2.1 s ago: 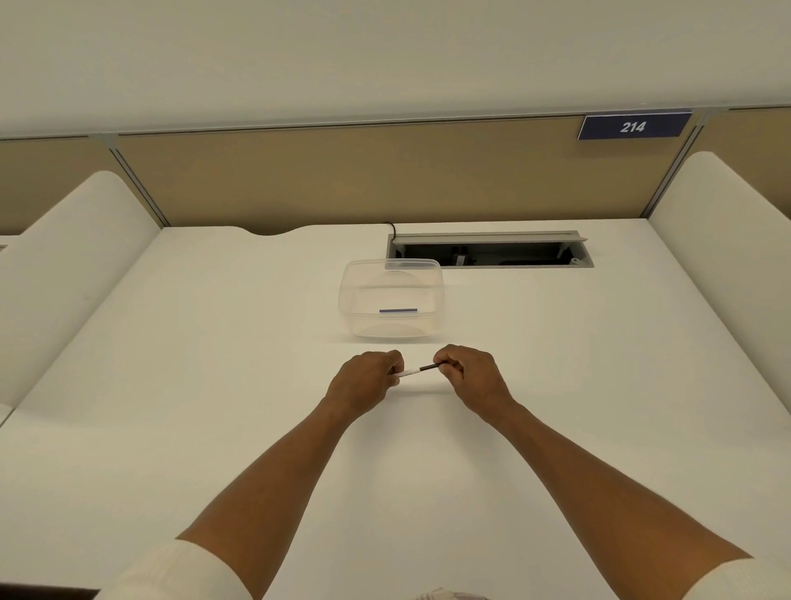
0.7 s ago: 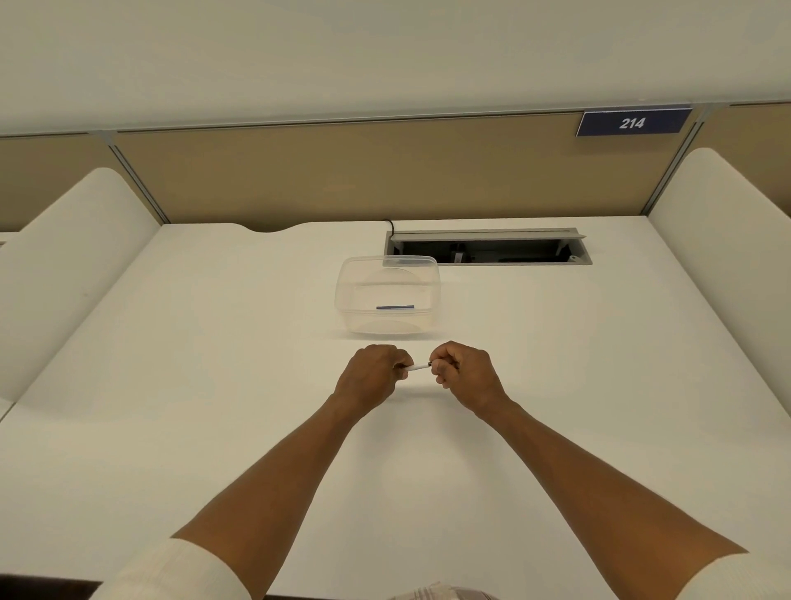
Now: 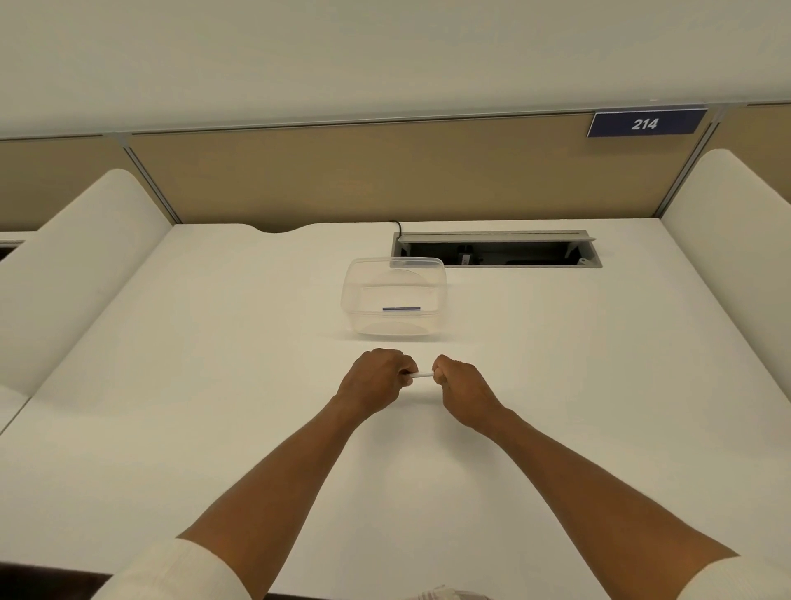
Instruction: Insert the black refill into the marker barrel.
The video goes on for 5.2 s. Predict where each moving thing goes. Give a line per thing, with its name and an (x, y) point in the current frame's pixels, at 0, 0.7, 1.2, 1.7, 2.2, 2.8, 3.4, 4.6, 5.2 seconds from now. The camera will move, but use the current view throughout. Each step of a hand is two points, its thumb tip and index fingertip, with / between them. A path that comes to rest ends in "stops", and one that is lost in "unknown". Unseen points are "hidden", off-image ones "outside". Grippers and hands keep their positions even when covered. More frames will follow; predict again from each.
right hand: (447, 376)/(444, 385) (439, 360)/(450, 375) (439, 360)/(447, 376) (444, 361)/(456, 381) (443, 365)/(448, 378) (444, 365)/(444, 380) (442, 357)/(443, 383) stops

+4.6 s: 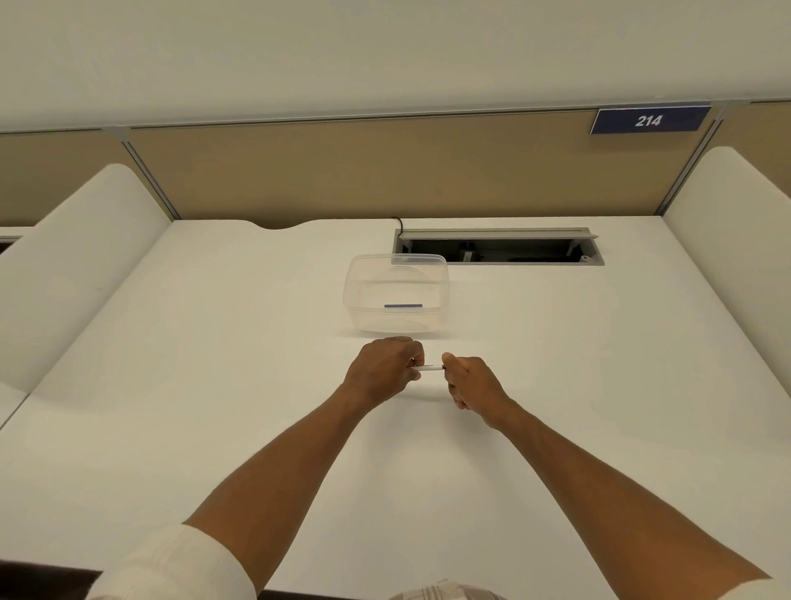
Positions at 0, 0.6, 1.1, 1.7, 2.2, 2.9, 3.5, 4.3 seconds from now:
white marker barrel with black cap: (407, 369) (406, 368) (407, 370) (408, 369) (408, 368) (405, 369) (431, 352) (453, 365)
left hand: (414, 374)/(414, 366) (416, 375)/(416, 366) (416, 375)/(416, 367) (417, 375)/(417, 367) (415, 374)/(416, 366) (414, 373)/(416, 369) (445, 373)/(446, 351) (457, 359)/(448, 370)
right hand: (446, 356)/(455, 383) (446, 353)/(456, 383) (451, 358)/(455, 384) (448, 357)/(457, 386) (449, 364)/(455, 386) (450, 366)/(450, 394) (458, 372)/(453, 384) (462, 393)/(463, 404)

